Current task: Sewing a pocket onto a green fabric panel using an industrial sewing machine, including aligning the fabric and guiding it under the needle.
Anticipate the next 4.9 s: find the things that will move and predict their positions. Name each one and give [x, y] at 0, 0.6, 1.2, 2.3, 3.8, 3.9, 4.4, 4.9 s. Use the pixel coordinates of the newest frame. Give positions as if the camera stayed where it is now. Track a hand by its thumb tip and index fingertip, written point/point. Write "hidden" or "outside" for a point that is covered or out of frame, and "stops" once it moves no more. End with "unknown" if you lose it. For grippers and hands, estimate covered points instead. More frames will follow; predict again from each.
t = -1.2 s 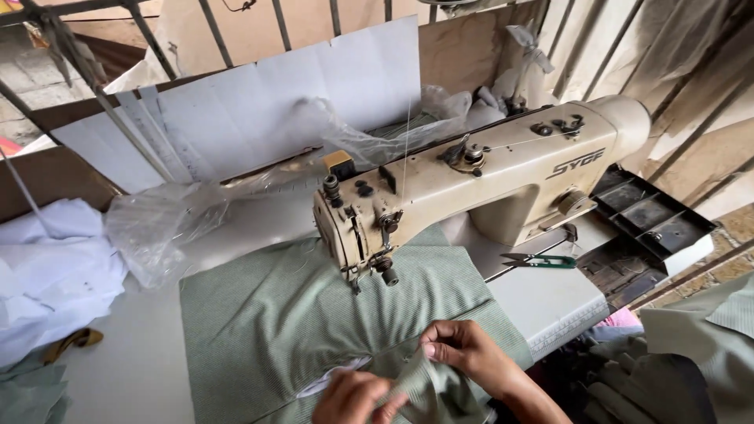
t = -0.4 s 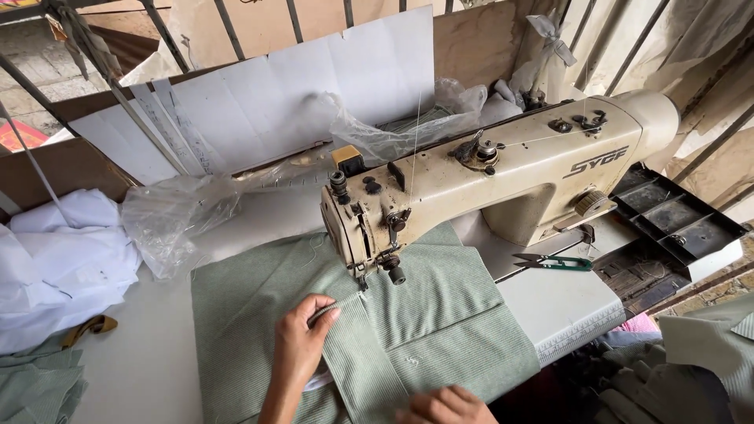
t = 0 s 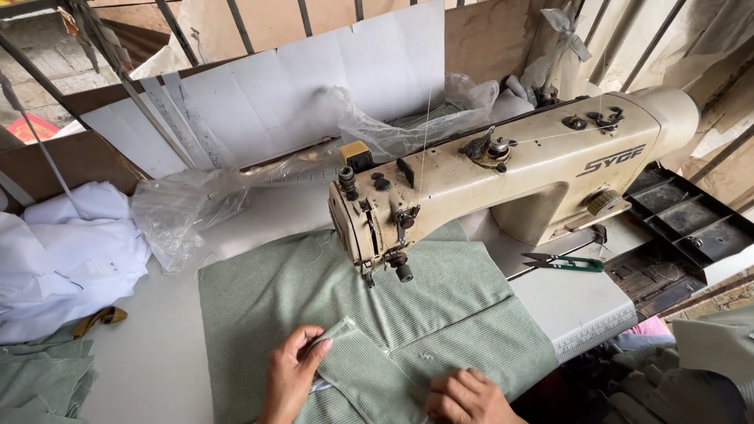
large green corduroy fabric panel: [363, 327] [363, 327] [363, 327] [358, 322] [364, 316] stops
small green corduroy pocket piece: [369, 379] [384, 361] [384, 361] [381, 352] [369, 327] [369, 326] [359, 298] [351, 280]
left hand: [330, 342]/[328, 338] [362, 310]/[357, 308] [359, 309]/[355, 306] [397, 342]/[375, 297] [391, 341]/[389, 316] [389, 350]/[388, 322] [372, 316]/[376, 291] [375, 327]/[379, 305]
right hand: [429, 406]/[430, 400] [429, 401]/[431, 405] [424, 399]/[427, 403] [392, 297]/[376, 275] [388, 298]/[388, 297] [394, 321]/[380, 305] [389, 290]/[378, 276] [394, 318]/[381, 304]

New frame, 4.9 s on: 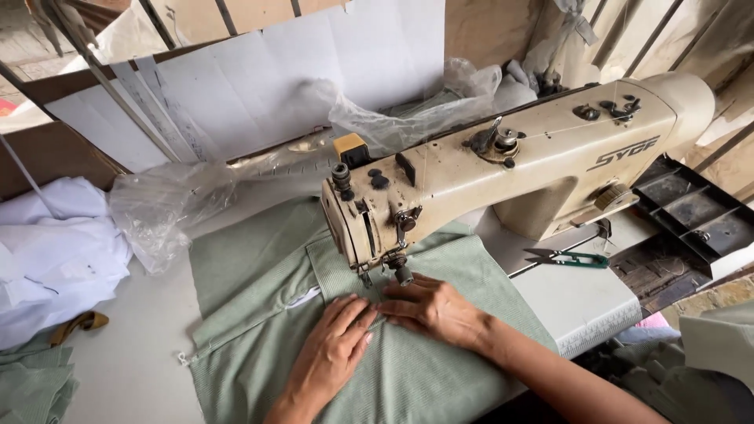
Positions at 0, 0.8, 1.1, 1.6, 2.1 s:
large green corduroy fabric panel: [359, 316] [353, 303] stops
small green corduroy pocket piece: [344, 280] [335, 251] stops
left hand: [370, 329]/[374, 306] [352, 303]/[361, 285] [357, 305]/[359, 283] [361, 305]/[358, 280] [360, 310]/[358, 283]
right hand: [390, 320]/[376, 305] [386, 278]/[374, 266] [385, 279]/[407, 281] [406, 266]/[418, 278] [401, 274]/[418, 278]

